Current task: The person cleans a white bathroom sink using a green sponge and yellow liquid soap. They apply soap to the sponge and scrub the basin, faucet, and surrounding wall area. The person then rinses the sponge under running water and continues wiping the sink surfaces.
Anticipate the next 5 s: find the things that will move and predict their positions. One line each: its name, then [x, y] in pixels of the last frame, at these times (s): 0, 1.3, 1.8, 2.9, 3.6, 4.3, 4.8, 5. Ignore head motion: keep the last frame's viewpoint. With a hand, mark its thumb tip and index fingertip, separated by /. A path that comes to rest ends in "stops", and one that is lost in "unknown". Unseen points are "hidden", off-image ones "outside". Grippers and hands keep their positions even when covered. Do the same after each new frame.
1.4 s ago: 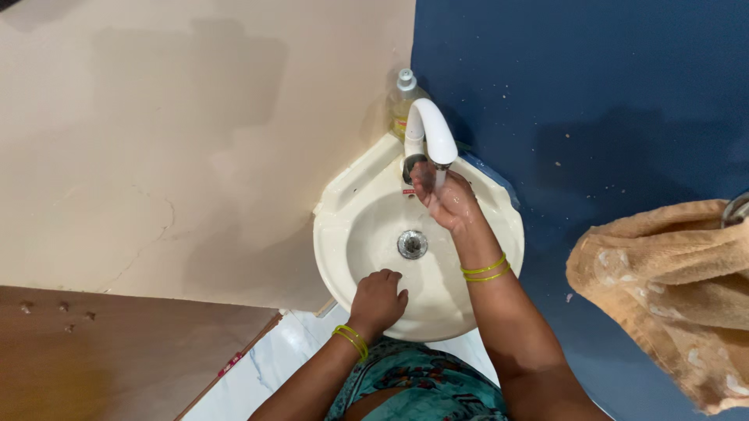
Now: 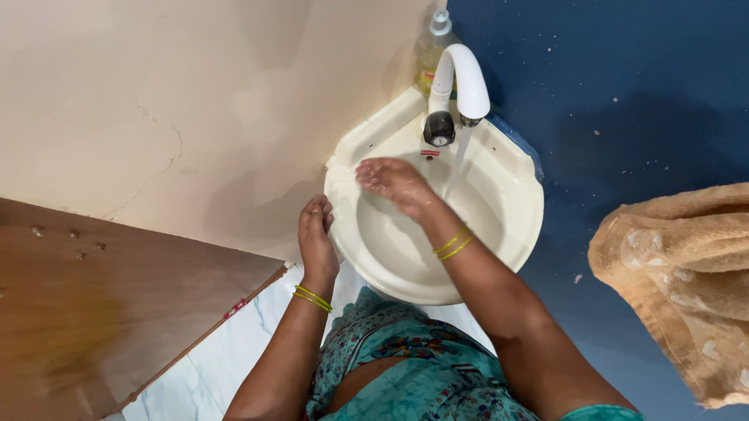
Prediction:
yellow liquid soap bottle: [433, 58] [433, 58] [433, 58] [433, 58] [447, 70] [388, 193] [422, 230] [423, 230]
green sponge: hidden hidden hidden [489, 177] [462, 211] [448, 186] [435, 185] [430, 184]
black faucet knob: [439, 129] [442, 135] [440, 138] [446, 145] stops
left hand: [314, 210]/[322, 199] [381, 229]/[379, 216] [381, 229]/[379, 217] [386, 218]/[378, 197] [479, 18]/outside [387, 157]/[393, 149] [412, 198]/[422, 190] [410, 197]/[419, 190]
right hand: [373, 171]/[364, 166] [424, 139]/[453, 128] [449, 134]/[445, 150] [490, 179]/[501, 177] [473, 206]/[468, 188] [453, 195]/[455, 181] [403, 241]/[415, 202] [404, 238]/[416, 203]

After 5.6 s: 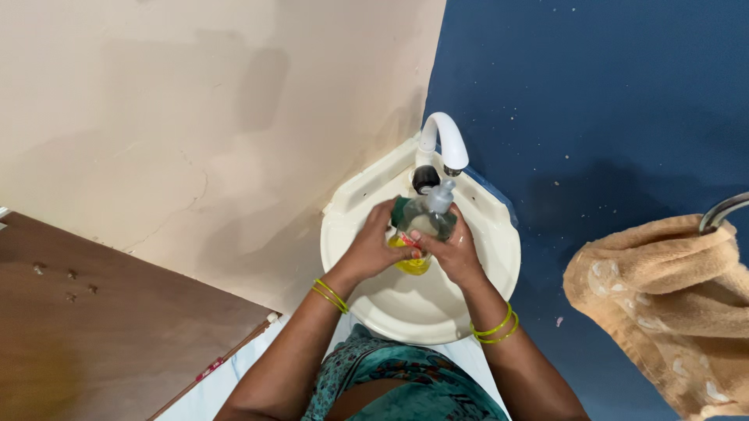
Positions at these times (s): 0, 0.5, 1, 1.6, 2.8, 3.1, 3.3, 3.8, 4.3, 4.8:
yellow liquid soap bottle: [421, 232] [402, 253] [379, 207] [375, 198] [402, 192] [410, 192] [416, 191] [420, 183] [363, 171] [374, 226]
green sponge: [403, 212] [435, 219] [435, 225] [429, 236] [426, 242] [427, 243] [427, 243] [425, 242] [423, 239] [438, 224]
left hand: [421, 253]/[395, 193] [410, 281]/[395, 232] [391, 218]/[386, 200] [409, 215]/[394, 194] [429, 215]/[414, 193] [436, 212]/[421, 185] [441, 212]/[428, 184] [446, 206]/[435, 180] [386, 174]/[379, 163] [369, 210]/[338, 211]
right hand: [414, 235]/[425, 203] [430, 223]/[438, 200] [436, 214]/[439, 212] [445, 219]/[428, 219] [443, 219]/[421, 221] [443, 219]/[421, 220] [443, 219]/[421, 220] [442, 218]/[420, 220] [438, 226]/[424, 224] [445, 221]/[437, 211]

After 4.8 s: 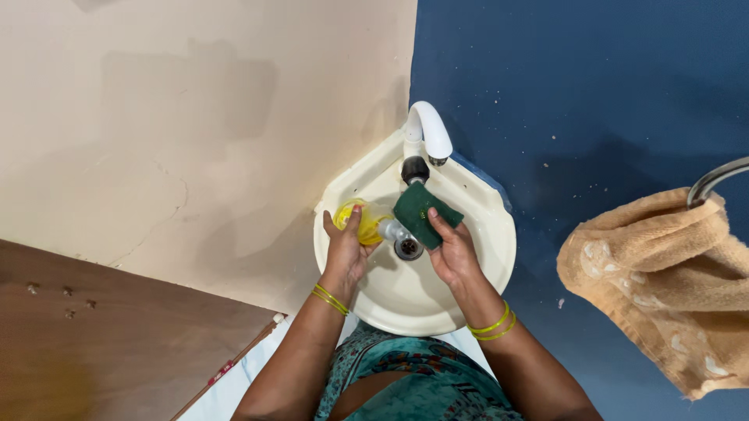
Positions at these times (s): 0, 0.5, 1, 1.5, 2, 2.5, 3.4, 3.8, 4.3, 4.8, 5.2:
yellow liquid soap bottle: [365, 223] [370, 218] [383, 228] [329, 230] [317, 228] [322, 233] [326, 233] [326, 227] [367, 230] [355, 204] [371, 160]
green sponge: [426, 215] [422, 215] [419, 218] [404, 223] [364, 221] [364, 218] [407, 220] [398, 219] [385, 215] [423, 216] [438, 211]
left hand: [356, 208]/[327, 213] [364, 204]/[338, 205] [367, 212]/[365, 204] [314, 223]/[343, 231] [292, 219]/[308, 242] [310, 205]/[314, 203] [327, 215]/[305, 191] [345, 225]/[320, 199] [376, 242]/[361, 203] [370, 213]/[333, 172] [383, 171]/[361, 131]
right hand: [432, 211]/[425, 202] [416, 224]/[421, 199] [412, 224]/[418, 201] [411, 218]/[402, 214] [374, 211]/[358, 211] [375, 210]/[357, 210] [417, 213]/[403, 208] [406, 216]/[396, 207] [396, 227]/[388, 206] [429, 218]/[427, 205] [445, 213]/[440, 201]

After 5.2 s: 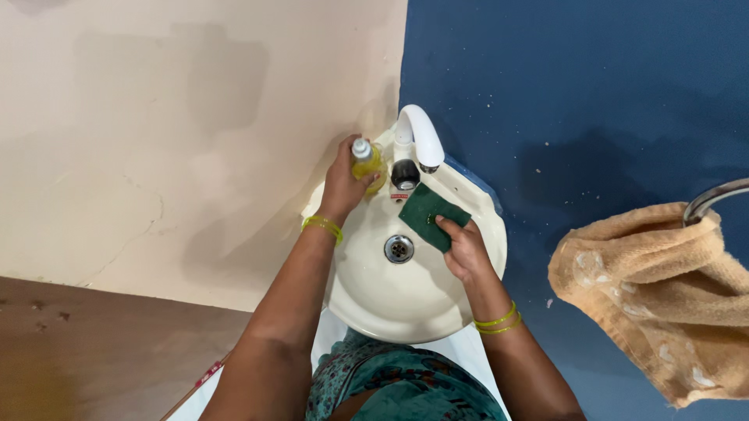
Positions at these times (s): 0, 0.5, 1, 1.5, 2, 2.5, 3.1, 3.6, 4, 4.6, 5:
green sponge: [433, 216] [435, 227] [422, 240] [373, 225] [402, 227] [385, 292] [369, 287] [371, 284] [366, 290] [391, 275] [372, 290]
left hand: [378, 176]/[356, 135] [385, 179]/[364, 152] [417, 173]/[397, 172] [408, 182]/[420, 199] [397, 187]/[383, 155] [380, 237]/[381, 228] [361, 255]/[360, 253] [363, 265]/[356, 267] [365, 259]/[363, 262] [366, 265]/[361, 270] [369, 264]/[365, 269]
right hand: [440, 218]/[435, 206] [442, 228]/[437, 220] [424, 237]/[418, 232] [396, 227]/[396, 213] [395, 229]/[392, 226] [406, 303]/[388, 294] [377, 307]/[376, 293] [380, 302]/[371, 293] [380, 301]/[369, 290] [406, 295]/[390, 286] [385, 296]/[367, 291]

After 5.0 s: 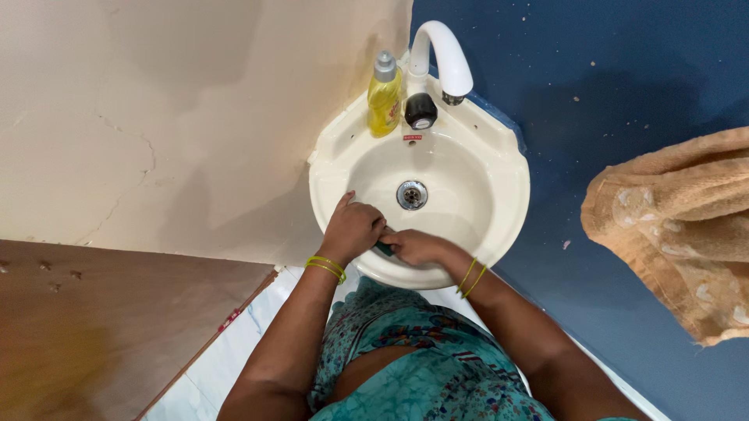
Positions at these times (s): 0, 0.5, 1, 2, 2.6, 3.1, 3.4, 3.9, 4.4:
green sponge: [385, 244] [394, 225] [401, 250] [387, 245] [412, 244] [430, 232] [380, 236] [378, 224] [372, 216]
left hand: [382, 221]/[378, 226] [387, 222]/[379, 226] [385, 214]/[379, 218] [356, 207]/[334, 182] [351, 209]/[322, 172] [350, 207]/[331, 170] [355, 204]/[334, 170] stops
right hand: [399, 250]/[380, 244] [415, 245]/[393, 228] [404, 255]/[405, 258] [390, 263]/[387, 245] [412, 267]/[412, 251] [440, 259]/[436, 248] [388, 261]/[382, 245] [391, 250]/[377, 230] [385, 244]/[368, 218]

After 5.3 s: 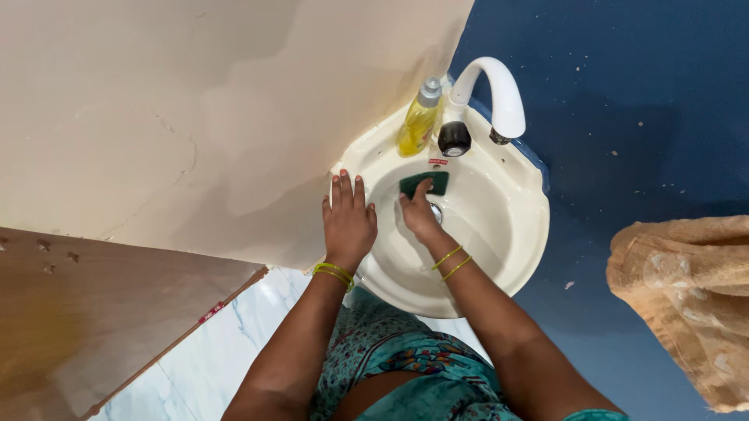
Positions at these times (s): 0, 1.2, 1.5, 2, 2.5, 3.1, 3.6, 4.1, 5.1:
green sponge: [424, 185] [383, 208] [455, 174] [452, 167] [437, 173] [411, 186] [414, 181] [420, 169] [442, 187]
right hand: [401, 195]/[430, 177] [379, 247]/[378, 208] [426, 198]/[452, 171] [436, 204]/[444, 172] [421, 204]/[431, 167] [399, 210]/[413, 183] [405, 207]/[418, 177] [406, 204]/[421, 170] [422, 217]/[417, 189]

